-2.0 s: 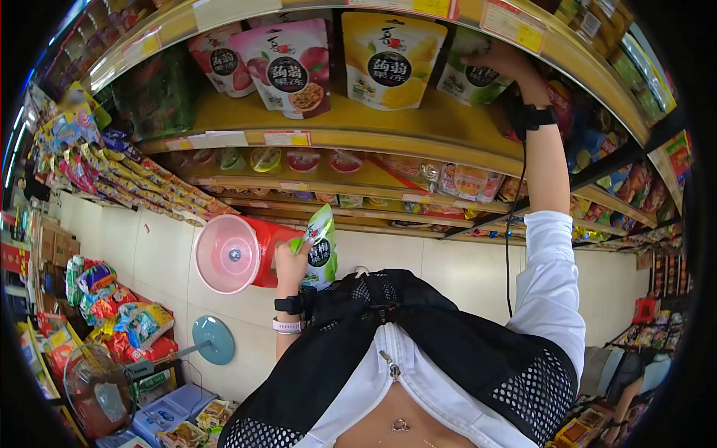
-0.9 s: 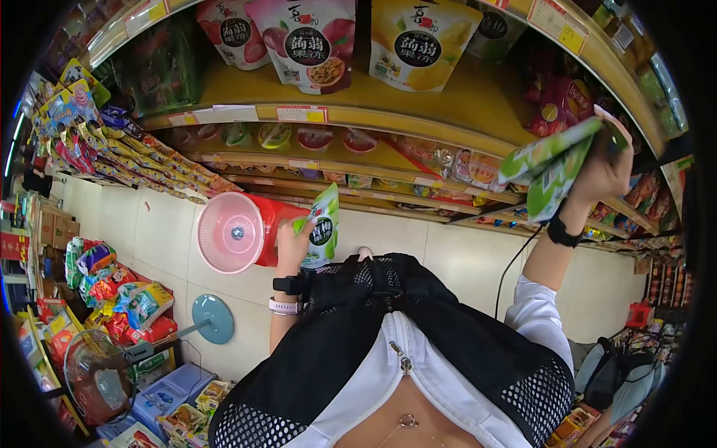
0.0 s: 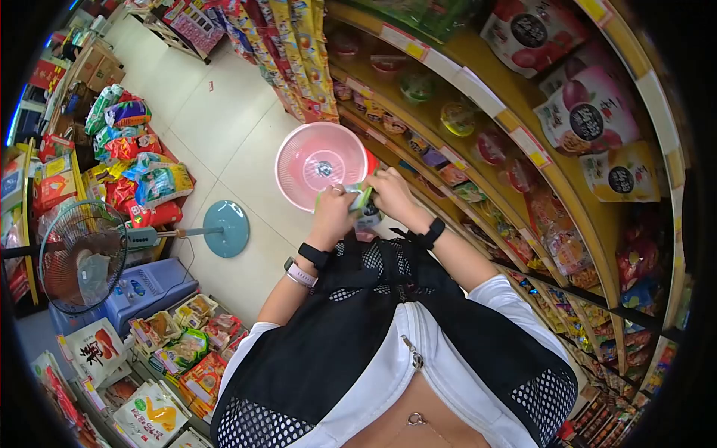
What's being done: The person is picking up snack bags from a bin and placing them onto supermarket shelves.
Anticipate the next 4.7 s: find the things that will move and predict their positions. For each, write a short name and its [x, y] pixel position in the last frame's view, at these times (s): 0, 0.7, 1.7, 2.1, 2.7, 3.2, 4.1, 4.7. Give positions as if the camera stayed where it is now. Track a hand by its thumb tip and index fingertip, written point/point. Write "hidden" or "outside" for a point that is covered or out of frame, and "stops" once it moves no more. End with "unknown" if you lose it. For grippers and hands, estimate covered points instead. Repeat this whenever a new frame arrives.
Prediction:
green plum jelly pouch: [361, 204] [311, 160] [288, 190] stops
green plum jelly pouches: [365, 215] [334, 166] [342, 170] [342, 170] [342, 170] hidden hidden hidden
yellow jelly pouch: hidden hidden [614, 152] [612, 185] [472, 179] [324, 193] [319, 166] [317, 140]
yellow jelly pouch: hidden hidden hidden hidden hidden hidden [327, 176] [340, 156]
pink passion fruit jelly pouch: [586, 118] [586, 118] [586, 118] [586, 118] [586, 118] [580, 108] [586, 120] [403, 157]
pink passion fruit jelly pouch: [571, 73] [571, 73] [571, 73] [571, 73] [571, 73] [571, 73] [573, 103] [403, 145]
left hand: [360, 206]/[355, 196] [304, 166]/[304, 164] [357, 184]/[353, 181] [369, 179]/[365, 174] [473, 194]/[480, 179] [321, 178]/[320, 173] [304, 155]/[300, 150] [404, 188]/[416, 149]
right hand: [376, 192]/[368, 186] [473, 210]/[478, 204] [631, 138]/[643, 137] [637, 212]/[641, 209] [502, 194]/[501, 190] [593, 87]/[612, 73] [616, 129]/[621, 121] [426, 156]/[426, 154]

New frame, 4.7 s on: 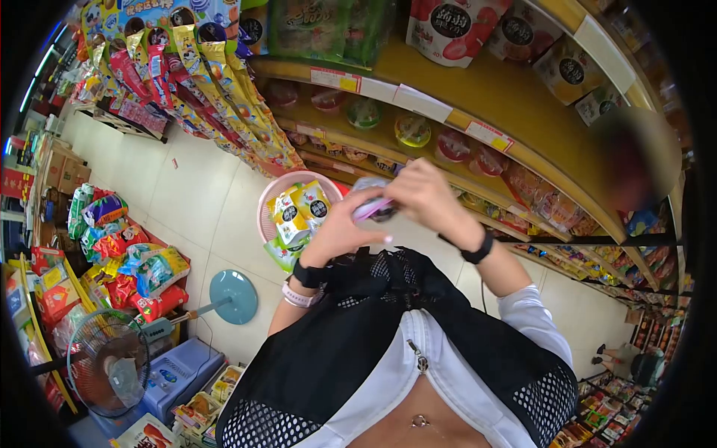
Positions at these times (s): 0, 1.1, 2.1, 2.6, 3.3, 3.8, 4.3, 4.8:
pink passion fruit jelly pouch: [373, 202] [267, 212] [267, 212] [269, 211] [328, 201] [500, 105] [514, 56] [520, 48]
pink passion fruit jelly pouch: [370, 190] [300, 206] [290, 198] stops
red and white jelly pouch: [451, 22] [451, 89] [296, 220] stops
left hand: [384, 232]/[383, 190] [295, 236]/[288, 233] [303, 240]/[299, 239] [282, 228]/[278, 227] [295, 228]/[294, 223] [441, 128]/[432, 119] [491, 84]/[478, 53] [416, 125]/[421, 119]
right hand: [394, 196]/[393, 196] [486, 103]/[486, 100] [388, 214]/[387, 213] [425, 234]/[425, 234] [378, 230]/[372, 224] [497, 135]/[493, 134] [517, 81]/[528, 74] [515, 91]/[514, 88]

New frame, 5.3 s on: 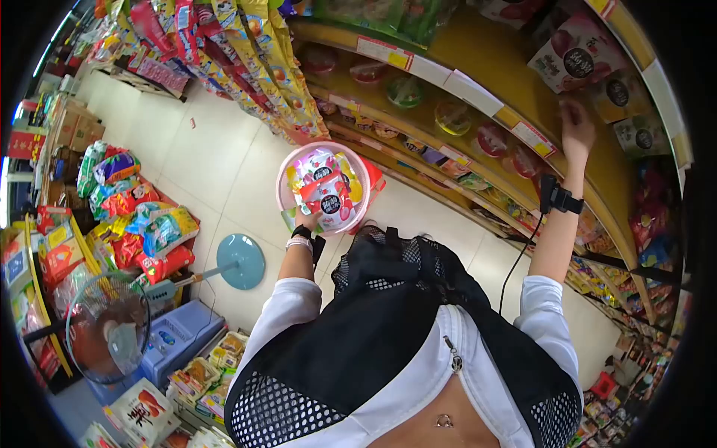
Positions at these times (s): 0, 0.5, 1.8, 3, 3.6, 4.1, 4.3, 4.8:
pink passion fruit jelly pouch: [317, 170] [317, 170] [317, 170] [317, 170] [320, 176] [310, 160] [344, 128] [564, 135]
red and white jelly pouch: [328, 203] [352, 176] [518, 10] [497, 10] stops
left hand: [322, 208]/[305, 199] [337, 171]/[333, 159] [511, 36]/outside [320, 215]/[316, 216] [329, 213]/[331, 215] [308, 180]/[313, 172] [323, 174]/[331, 164] [491, 146]/[497, 140]
right hand: [564, 100]/[566, 97] [566, 99]/[568, 99] [562, 104]/[562, 103] [562, 99]/[566, 99] [558, 101]/[564, 100] [560, 99]/[564, 96] [532, 116]/[535, 110] [550, 154]/[559, 132]

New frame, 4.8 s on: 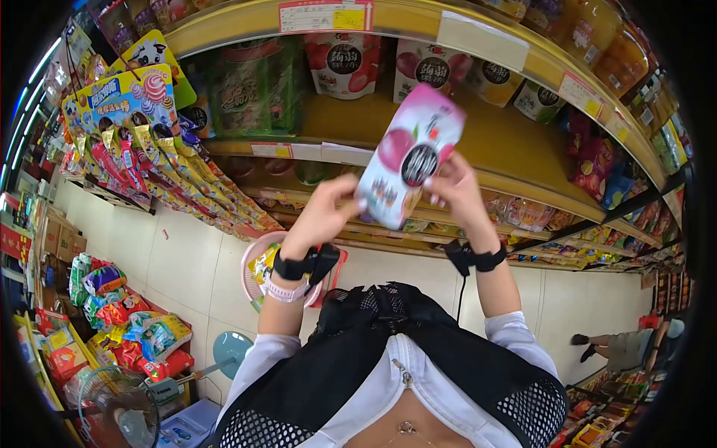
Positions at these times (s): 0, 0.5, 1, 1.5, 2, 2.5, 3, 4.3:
yellow jelly pouch: [267, 278] [267, 278] [267, 278] [267, 278] [271, 276] [264, 278] [312, 241] [509, 96]
pink passion fruit jelly pouch: [412, 159] [439, 96] [447, 93] [436, 94] stops
left hand: [364, 201]/[370, 193] [404, 145]/[405, 133] [291, 301]/[290, 302] [276, 295]/[276, 295] [276, 288]/[279, 291] [267, 284]/[268, 284] [283, 276]/[284, 270] [494, 134]/[481, 115]
right hand: [426, 178]/[431, 152] [459, 108]/[464, 102] [468, 114]/[473, 108] [477, 109]/[486, 108] [481, 111]/[484, 110] [478, 110]/[479, 109] [390, 232]/[390, 220] [521, 123]/[516, 117]

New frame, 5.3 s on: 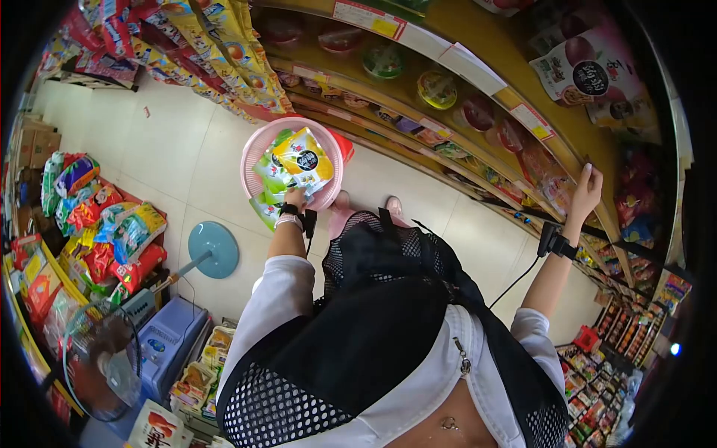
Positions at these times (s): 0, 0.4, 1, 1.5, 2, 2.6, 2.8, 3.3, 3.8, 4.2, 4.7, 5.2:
green plum jelly pouch: [269, 208] [269, 208] [269, 208] [269, 208] [269, 208] [269, 208] [269, 208] [274, 208] [272, 203] [366, 149] [615, 209] [630, 162]
yellow jelly pouch: [305, 160] [302, 154] [329, 173] [569, 207] [617, 149] [622, 144] stops
left hand: [305, 184]/[297, 183] [305, 170]/[303, 175] [315, 185]/[312, 185] [509, 206]/[504, 202] [591, 128]/[585, 120] [512, 155]/[517, 147] [353, 193]/[349, 187] [283, 221]/[278, 226] [270, 200]/[272, 196] [337, 158]/[345, 148] [614, 210]/[616, 185] [609, 184]/[615, 154]
right hand: [588, 163]/[587, 165] [586, 159]/[585, 163] [588, 161]/[587, 161] [540, 214]/[534, 197] [611, 159]/[606, 156] [603, 163]/[607, 159] [597, 181]/[609, 180] [581, 169]/[599, 171] [580, 168]/[598, 171] [520, 184]/[535, 159] [608, 219]/[609, 214] [630, 171]/[629, 165]

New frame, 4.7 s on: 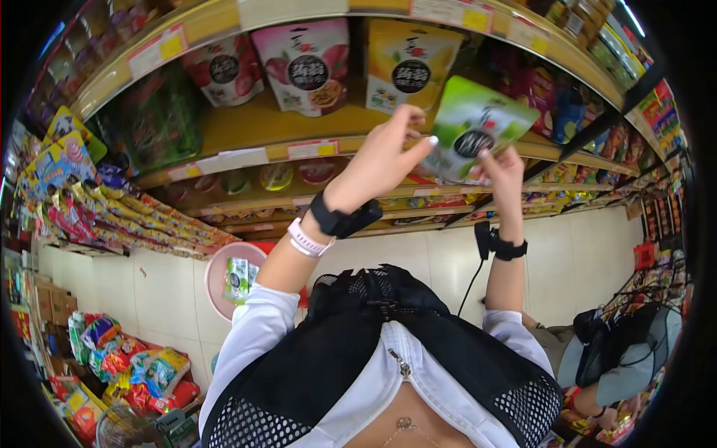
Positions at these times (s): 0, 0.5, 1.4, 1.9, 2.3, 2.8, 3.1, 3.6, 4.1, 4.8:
green plum jelly pouch: [475, 132] [487, 71] [473, 60] stops
green plum jelly pouch: [237, 279] [237, 279] [237, 279] [237, 279] [237, 279] [241, 285] [240, 286] [231, 291] [233, 288] [503, 119]
left hand: [433, 140]/[421, 116] [473, 115]/[459, 83] [436, 153]/[441, 144] [274, 327]/[275, 328] [250, 307]/[254, 307] [246, 303]/[254, 301] [248, 299]/[253, 296] [238, 304]/[240, 306] [214, 283]/[220, 291] [471, 126]/[467, 110]
right hand: [482, 149]/[482, 143] [493, 78]/[493, 73] [489, 85]/[494, 76] [467, 127]/[474, 121] [466, 126]/[475, 121] [474, 122]/[483, 124] [473, 123]/[481, 126] [463, 124]/[471, 125] [434, 133]/[459, 116] [489, 146]/[489, 137]

